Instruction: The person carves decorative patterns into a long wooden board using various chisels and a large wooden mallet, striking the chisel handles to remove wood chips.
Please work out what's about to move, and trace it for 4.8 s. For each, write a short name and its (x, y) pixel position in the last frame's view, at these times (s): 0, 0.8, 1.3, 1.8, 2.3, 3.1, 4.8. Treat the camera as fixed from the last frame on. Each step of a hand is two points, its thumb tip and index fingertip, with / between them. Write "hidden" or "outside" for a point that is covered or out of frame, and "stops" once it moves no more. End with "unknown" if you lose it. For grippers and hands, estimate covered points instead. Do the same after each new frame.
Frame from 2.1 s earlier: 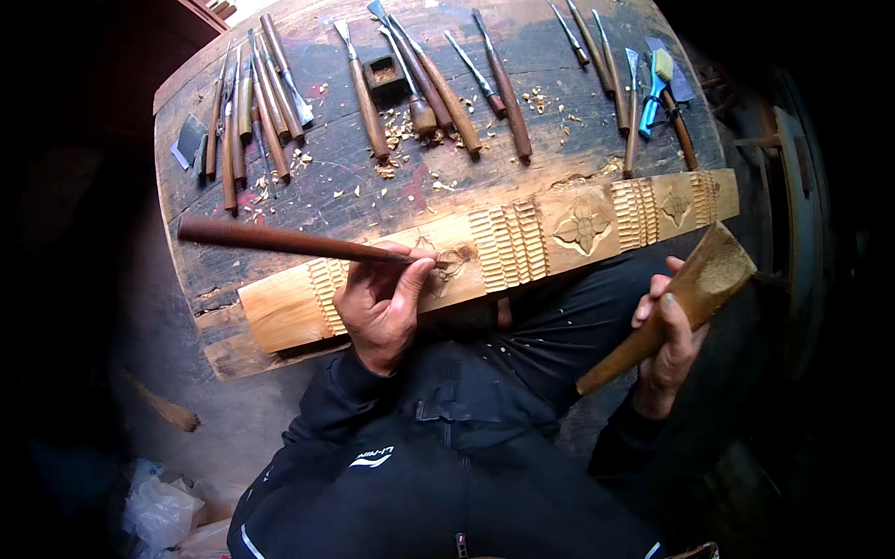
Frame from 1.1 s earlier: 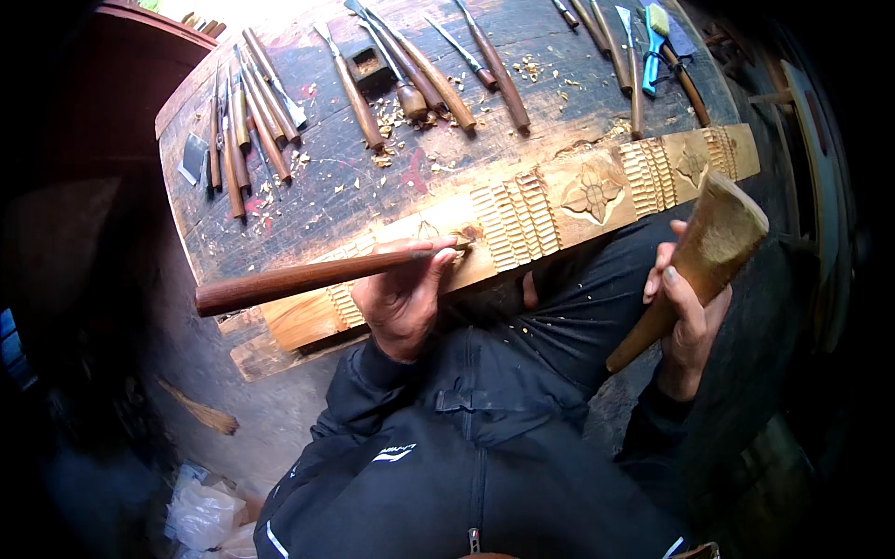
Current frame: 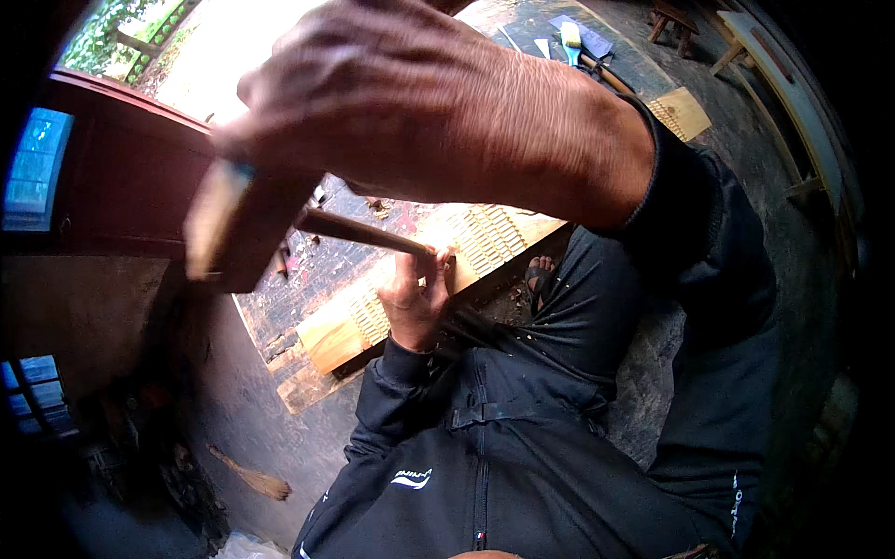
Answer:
long wooden-handled chisel: (371, 235) (374, 300) (302, 294) (314, 268) (331, 267) (344, 295) (479, 266)
large wooden mallet: (259, 203) (256, 143) (541, 150) (541, 154) (535, 157) (535, 157) (659, 219)
left hand: (443, 255)/(428, 249) (440, 263)/(432, 259) (370, 264)/(347, 250) (358, 256)/(346, 241) (401, 262)/(371, 238) (414, 268)/(392, 254) (443, 256)/(443, 242)
right hand: (279, 145)/(266, 123) (342, 134)/(304, 102) (518, 168)/(519, 159) (519, 181)/(513, 151) (512, 176)/(516, 171) (512, 176)/(513, 174) (563, 198)/(579, 154)

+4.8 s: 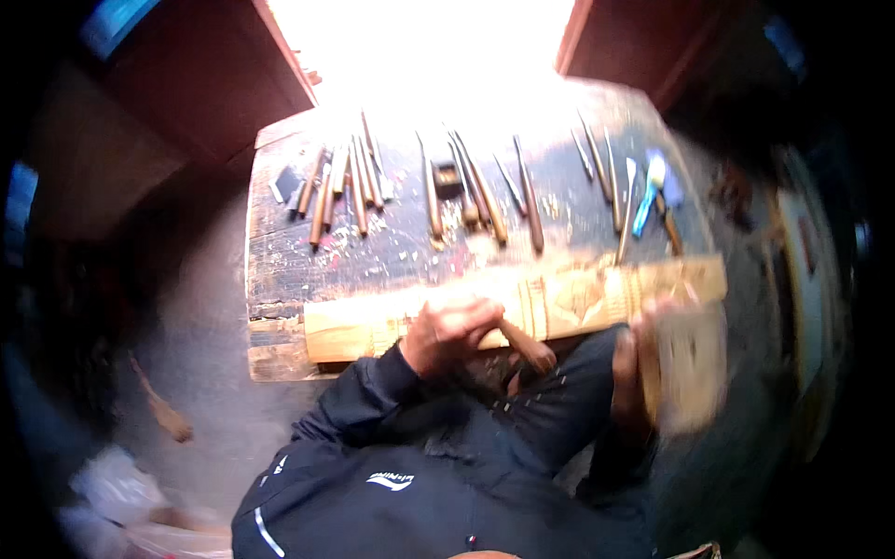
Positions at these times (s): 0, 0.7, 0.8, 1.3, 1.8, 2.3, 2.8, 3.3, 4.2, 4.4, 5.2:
long wooden-handled chisel: (517, 340) (528, 360) (526, 357) (525, 350) (521, 344) (562, 361) (549, 352) (545, 350) (541, 350) stops
large wooden mallet: (682, 370) (622, 423) (723, 462) (715, 447) (667, 366) (722, 380) (706, 376) (705, 374) (698, 367) (707, 365) (714, 406)
left hand: (490, 316)/(499, 306) (578, 365)/(533, 366) (580, 369)/(531, 370) (576, 351)/(529, 363) (571, 327)/(530, 347) (623, 377)/(581, 380) (610, 353)/(566, 364) (607, 352)/(564, 362) (599, 347)/(557, 358) (590, 336)/(549, 350) (593, 345)/(555, 358)
right hand: (623, 325)/(651, 298) (625, 387)/(689, 363) (693, 452)/(776, 406) (709, 435)/(799, 388) (658, 338)/(713, 300) (672, 378)/(726, 339) (658, 365)/(718, 334) (661, 375)/(716, 331) (646, 389)/(709, 326) (656, 374)/(718, 327) (684, 366)/(719, 343)

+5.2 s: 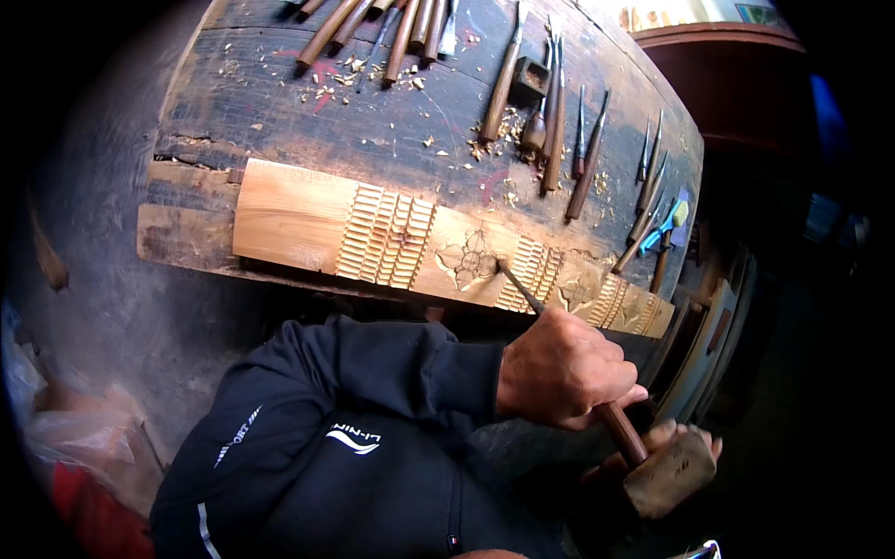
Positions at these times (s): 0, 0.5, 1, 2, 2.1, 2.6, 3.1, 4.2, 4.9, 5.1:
long wooden-handled chisel: (576, 363) (585, 359) (633, 256) (512, 161) (510, 158) (516, 166) (512, 163) (572, 213) (564, 225) (488, 115)
large wooden mallet: (668, 472) (681, 483) (667, 405) (627, 334) (627, 334) (627, 334) (628, 333) (720, 352) (716, 279) (742, 341)
left hand: (637, 399)/(595, 388) (644, 386)/(603, 378) (617, 278)/(630, 250) (507, 252)/(535, 230) (509, 251)/(536, 230) (510, 252)/(536, 233) (504, 250)/(534, 231) (524, 253)/(549, 247) (513, 248)/(540, 239) (509, 217)/(527, 191)
right hand: (660, 427)/(693, 430) (703, 491)/(734, 489) (644, 387)/(684, 360) (621, 329)/(630, 294) (621, 329)/(630, 293) (621, 330)/(629, 292) (620, 330)/(628, 291) (671, 342)/(697, 317) (702, 294)/(759, 279) (699, 329)/(733, 315)

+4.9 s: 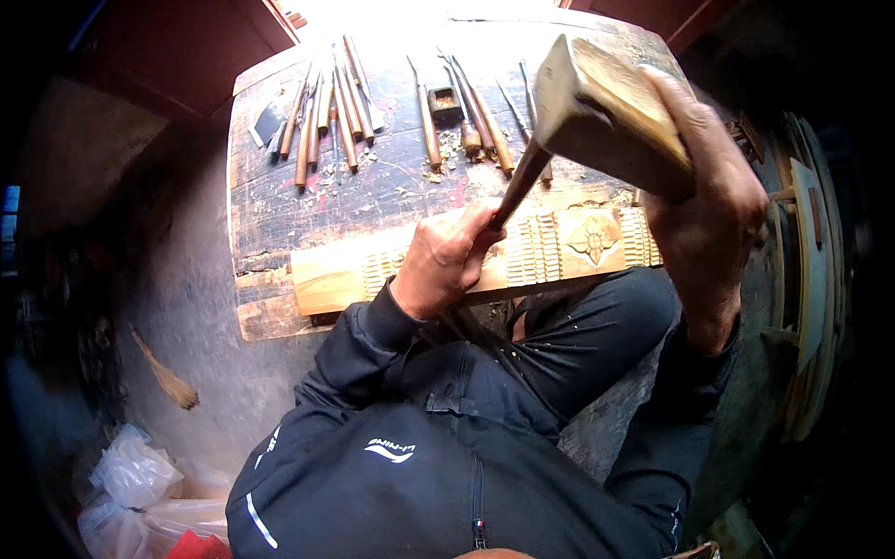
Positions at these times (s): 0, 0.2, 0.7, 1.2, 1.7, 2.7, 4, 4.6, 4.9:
long wooden-handled chisel: (515, 191) (391, 157) (443, 175) (458, 174) (516, 173) (456, 176) (505, 184) (362, 158) (437, 170)
large wooden mallet: (629, 129) (736, 167) (667, 188) (663, 187) (659, 187) (647, 142) (606, 107) (706, 158) (663, 163)
left hand: (487, 232)/(499, 213) (458, 211)/(455, 185) (474, 233)/(480, 209) (480, 235)/(488, 213) (490, 235)/(506, 217) (472, 234)/(483, 215) (478, 238)/(494, 220) (432, 194)/(424, 169) (466, 230)/(478, 207)
right hand: (644, 155)/(661, 85) (676, 192)/(705, 150) (625, 208)/(626, 190) (620, 208)/(621, 191) (615, 206)/(619, 189) (599, 191)/(624, 137) (628, 123)/(629, 57) (650, 176)/(680, 152) (617, 194)/(633, 175)

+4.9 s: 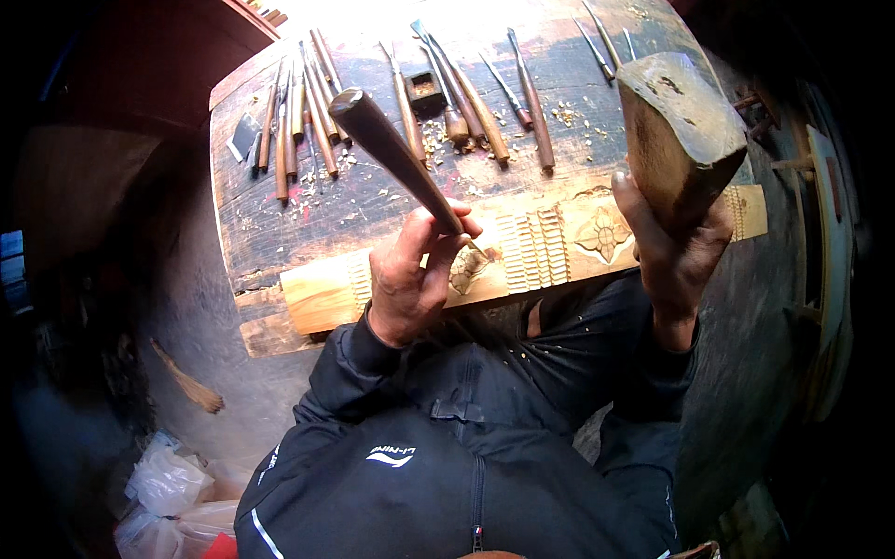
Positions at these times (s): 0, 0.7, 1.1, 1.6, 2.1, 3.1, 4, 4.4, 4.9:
long wooden-handled chisel: (411, 173) (429, 173) (487, 195) (519, 198) (492, 191) (289, 201) (331, 308) (335, 304) (339, 308)
large wooden mallet: (678, 147) (674, 147) (684, 138) (809, 126) (644, 102) (674, 240) (651, 245) stops
left hand: (453, 236)/(462, 210) (464, 239)/(474, 213) (480, 249)/(487, 227) (478, 245)/(492, 230) (475, 242)/(484, 227) (316, 201)/(308, 189) (405, 299)/(373, 289) (405, 296)/(380, 284) (407, 296)/(383, 286)
right hand: (623, 187)/(641, 162) (617, 188)/(638, 159) (627, 185)/(659, 145) (693, 161)/(741, 102) (672, 131)/(683, 41) (680, 237)/(661, 197) (640, 233)/(630, 198) (636, 231)/(625, 198) (625, 235)/(614, 200)

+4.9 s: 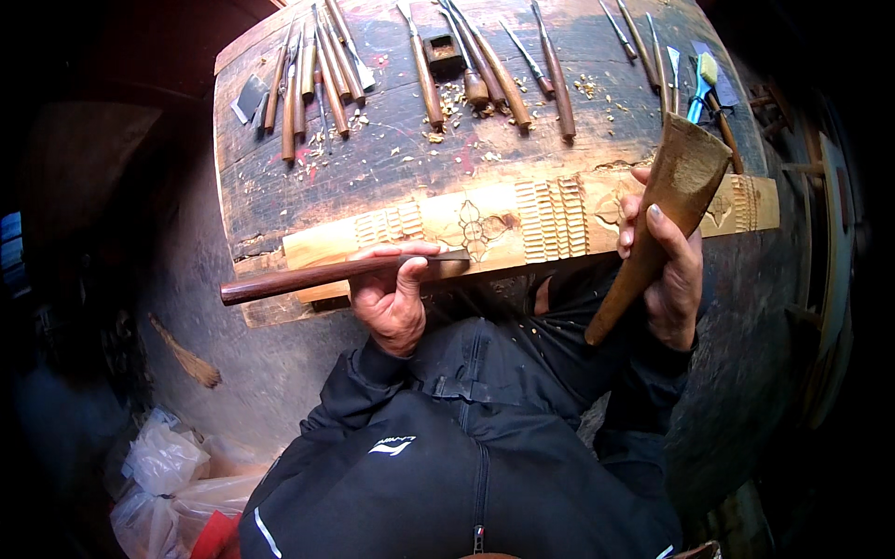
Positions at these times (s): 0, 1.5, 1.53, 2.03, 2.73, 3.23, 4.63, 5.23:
long wooden-handled chisel: (344, 271) (381, 234) (360, 234) (340, 252) (290, 239) (291, 253) (390, 234) (462, 198)
large wooden mallet: (666, 221) hidden (301, 266) (309, 101) (593, 285) (592, 265) (595, 208) (534, 73)
left hand: (418, 261)/(392, 249) (449, 242)/(439, 227) (449, 243)/(440, 228) (412, 241)/(396, 232) (325, 225)/(327, 217) (349, 234)/(340, 224) (456, 236)/(446, 225) (482, 226)/(458, 220)
right hand: (649, 208)/(636, 174) (261, 236)/(139, 106) (303, 216)/(169, 111) (528, 321)/(487, 115) (574, 274)/(571, 254) (588, 261)/(570, 241) (549, 260)/(561, 215) (597, 70)/outside

